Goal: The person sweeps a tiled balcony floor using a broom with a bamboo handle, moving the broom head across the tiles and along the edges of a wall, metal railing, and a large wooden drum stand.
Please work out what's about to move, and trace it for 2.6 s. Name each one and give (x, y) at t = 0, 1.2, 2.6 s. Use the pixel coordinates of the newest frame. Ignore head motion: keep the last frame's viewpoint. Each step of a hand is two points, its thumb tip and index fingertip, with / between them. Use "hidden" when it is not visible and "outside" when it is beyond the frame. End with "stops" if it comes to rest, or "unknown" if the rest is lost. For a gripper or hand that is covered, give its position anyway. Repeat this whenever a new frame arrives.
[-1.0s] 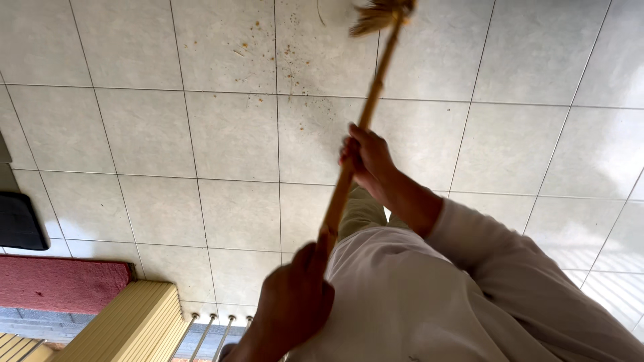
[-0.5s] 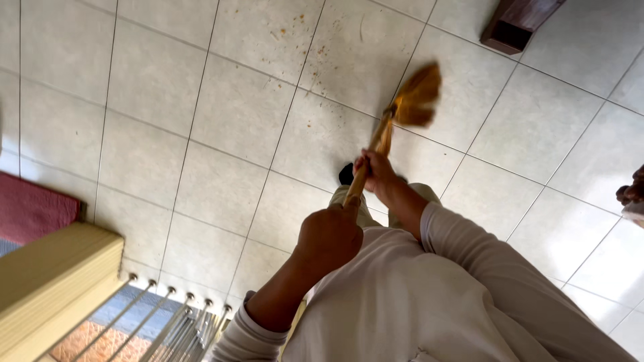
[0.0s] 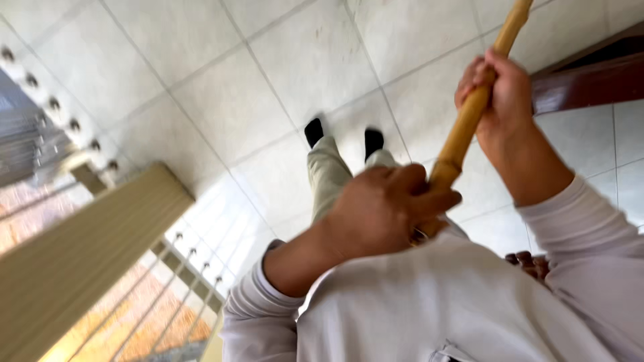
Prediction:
straw broom with bamboo handle: (506, 40) (337, 144) outside
left hand: (439, 229)/(449, 205) (401, 253)/(390, 246) (326, 34)/(304, 27)
right hand: (482, 65)/(483, 83) (348, 150)/(351, 156) (285, 18)/(284, 25)

